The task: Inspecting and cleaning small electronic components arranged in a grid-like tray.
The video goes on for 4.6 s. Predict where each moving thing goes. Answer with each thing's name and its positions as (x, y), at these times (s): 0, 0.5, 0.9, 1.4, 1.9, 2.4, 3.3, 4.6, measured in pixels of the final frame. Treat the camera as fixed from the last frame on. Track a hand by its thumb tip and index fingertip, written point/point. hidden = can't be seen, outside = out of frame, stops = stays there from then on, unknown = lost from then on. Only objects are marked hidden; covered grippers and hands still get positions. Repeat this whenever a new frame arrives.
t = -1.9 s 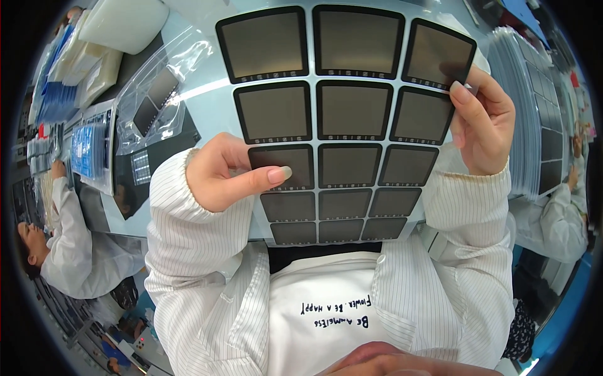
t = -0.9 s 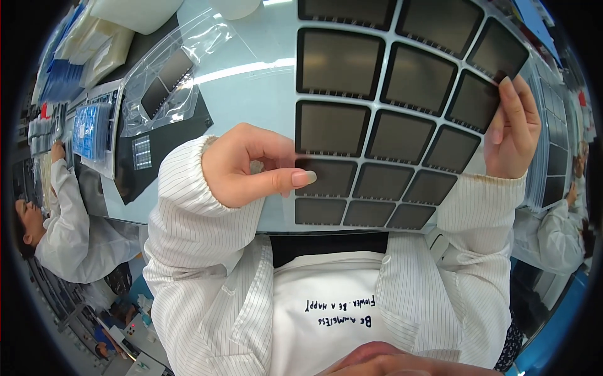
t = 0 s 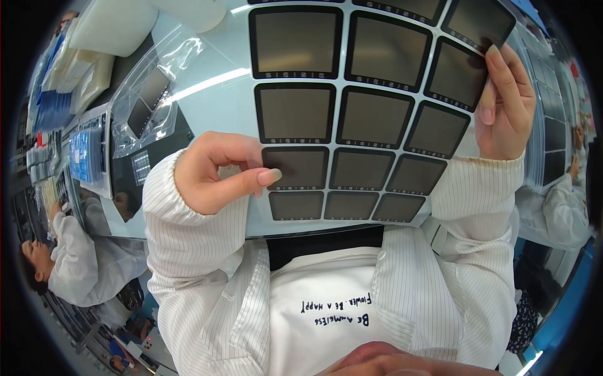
clear sheet with grid of black panels: (374, 118) (369, 113) (368, 110) (385, 83) (405, 62) (409, 64) (432, 44) (425, 61)
small black panel: (362, 169) (362, 165) (362, 163) (369, 142) (381, 122) (382, 123) (400, 91) (400, 96)
left hand: (270, 180)/(257, 190) (258, 171)/(247, 184) (250, 166)/(238, 178) (242, 153)/(247, 152) (238, 146)/(243, 142) (246, 152)/(259, 141) (246, 136)/(260, 104) (231, 136)/(242, 99)
right hand: (501, 67)/(489, 39) (496, 51)/(482, 43) (495, 50)/(480, 36) (505, 44)/(493, 32) (526, 42)/(515, 26) (523, 39)/(511, 23) (538, 60)/(528, 38) (541, 47)/(538, 70)

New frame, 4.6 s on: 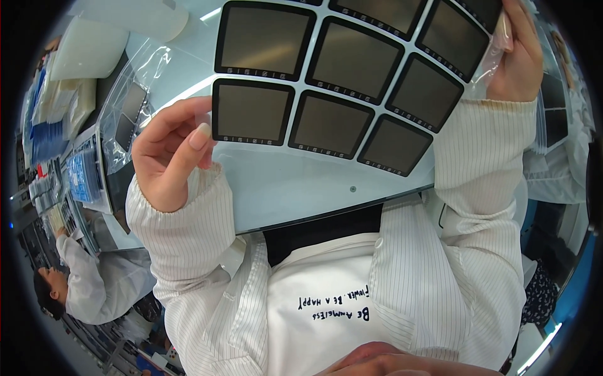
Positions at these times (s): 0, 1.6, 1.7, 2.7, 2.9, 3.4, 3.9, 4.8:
clear sheet with grid of black panels: (375, 17) (343, 76) (342, 79) (308, 111) (292, 108) (288, 110) (289, 105) (233, 146)
small black panel: (355, 59) (350, 136) (350, 137) (317, 158) (301, 161) (289, 163) (271, 160) hidden
left hand: (199, 134)/(206, 97) (237, 155)/(260, 126) (240, 159)/(264, 134) (277, 170)/(270, 165) (293, 176)/(267, 169) (293, 170)/(264, 171) (263, 162)/(239, 164) (208, 222)/(208, 221)

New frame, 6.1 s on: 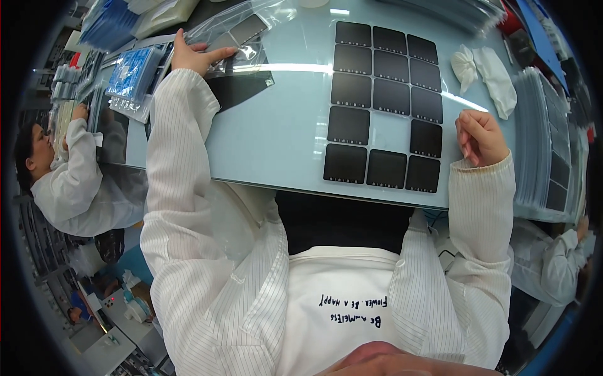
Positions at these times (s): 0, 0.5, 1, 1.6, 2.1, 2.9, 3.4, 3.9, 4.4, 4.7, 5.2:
small black panel: (247, 29) (248, 26) (242, 26) (237, 26) (292, 58) (379, 130) (378, 133) (389, 134) stops
mostly empty clear plastic sheet: (236, 42) (241, 45) (235, 48) (234, 56) (234, 55) (234, 41) stops
small wadded white cloth: (464, 67) (464, 67) (464, 67) (464, 67) (464, 67) (464, 67) (464, 67) (436, 81) (400, 101) (374, 116) (358, 124)
left hand: (234, 52)/(183, 33) (224, 40)/(190, 29) (217, 39)/(200, 9) (219, 39)/(202, 1) (217, 45)/(204, 5) (268, 19)/outside (318, 53)/(332, 30) (317, 55)/(332, 31) (313, 57)/(329, 30) stops
right hand: (461, 110)/(467, 138) (396, 86)/(416, 95) (254, 40)/(234, 15) (243, 46)/(236, 23) (244, 27)/(243, 11) (389, 153)/(395, 130) (385, 154)/(393, 134) (437, 102)/(451, 81) (457, 63)/(467, 67) (383, 127)/(384, 109) (363, 129)/(376, 115)

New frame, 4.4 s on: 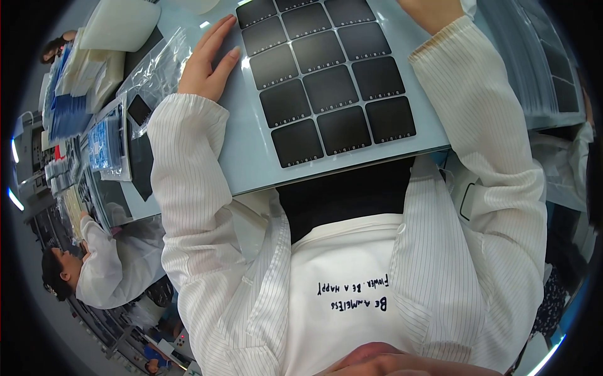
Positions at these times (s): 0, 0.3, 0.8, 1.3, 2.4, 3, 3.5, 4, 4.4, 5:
small wadded white cloth: (325, 53) (309, 77) (297, 93) (312, 34) (334, 24) (361, 34) (343, 54) (290, 100) (282, 104) (309, 78)
right hand: outside (328, 83)/(319, 64) (308, 94)/(314, 74) (312, 50)/(322, 30) (319, 39)/(336, 26) (353, 54)/(372, 40) (353, 72)/(369, 55) (303, 92)/(315, 73) (291, 116)/(305, 95) (317, 87)/(324, 71)

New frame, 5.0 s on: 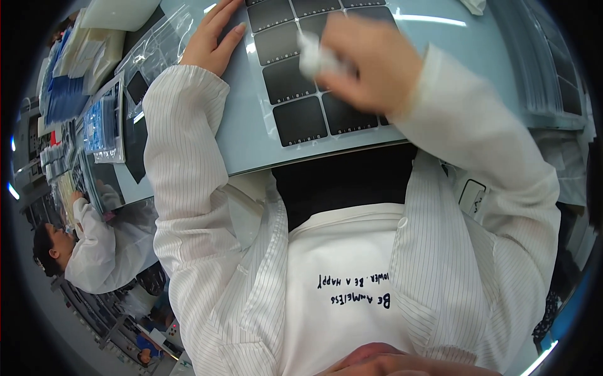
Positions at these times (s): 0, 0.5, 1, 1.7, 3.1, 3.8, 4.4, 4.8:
clear sheet with grid of black panels: (314, 26) (314, 26) (314, 26) (314, 26) (314, 26) (349, 46) (330, 39) (331, 31)
small black panel: (338, 69) (338, 69) (338, 69) (338, 69) (338, 69) (359, 87) (338, 78) (342, 69)
small wadded white cloth: (318, 58) (358, 114) (315, 106) outside (314, 115) outside stops
left hand: (239, 27)/outside (241, 26)/outside (238, 30)/outside (252, 36)/(260, 1) (217, 17)/(233, 13) (268, 52)/(251, 20) (251, 36)/(249, 20) (249, 35)/(249, 18)
right hand: (326, 68)/(334, 52) (373, 132)/(380, 117) (339, 128)/(336, 103) (335, 16)/outside (341, 136)/(334, 110) (489, 41)/(485, 20) (423, 92)/(417, 73) (440, 69)/(427, 50)

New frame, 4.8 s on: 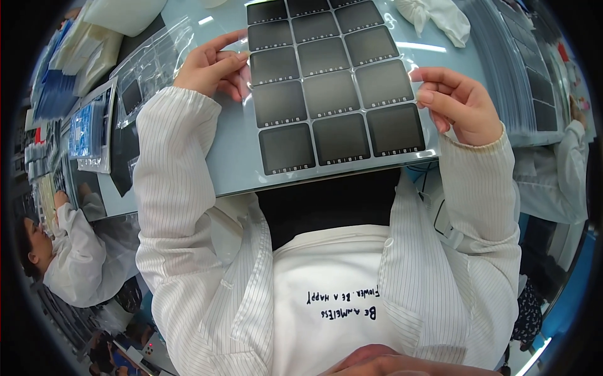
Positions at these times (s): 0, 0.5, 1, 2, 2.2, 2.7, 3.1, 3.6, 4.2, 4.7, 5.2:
clear sheet with grid of black panels: (322, 56) (332, 62) (330, 68) (531, 70) (531, 69) (533, 59) stops
small black panel: (331, 94) (340, 100) (343, 105) (539, 98) (540, 95) (554, 87) hidden hidden hidden hidden hidden
clear sheet with grid of black panels: hidden hidden hidden outside outside outside outside outside outside outside (280, 99)
left hand: (245, 55)/(245, 37) (257, 58)/(251, 34) (259, 58)/(248, 37) (250, 63)/(261, 51) (250, 62)/(261, 51) (252, 62)/(263, 51) (256, 63)/(267, 52) (267, 79)/(273, 63) (274, 79)/(277, 65) (231, 26)/(280, 42) (241, 35)/(252, 33)
right hand: (423, 95)/(411, 76) (428, 101)/(416, 79) (392, 163)/(400, 108) (559, 139)/(561, 138) (560, 135)/(561, 134) (545, 134)/(561, 118) (423, 187)/(449, 146) (330, 115)/(272, 101) outside outside (366, 83)/(342, 66)

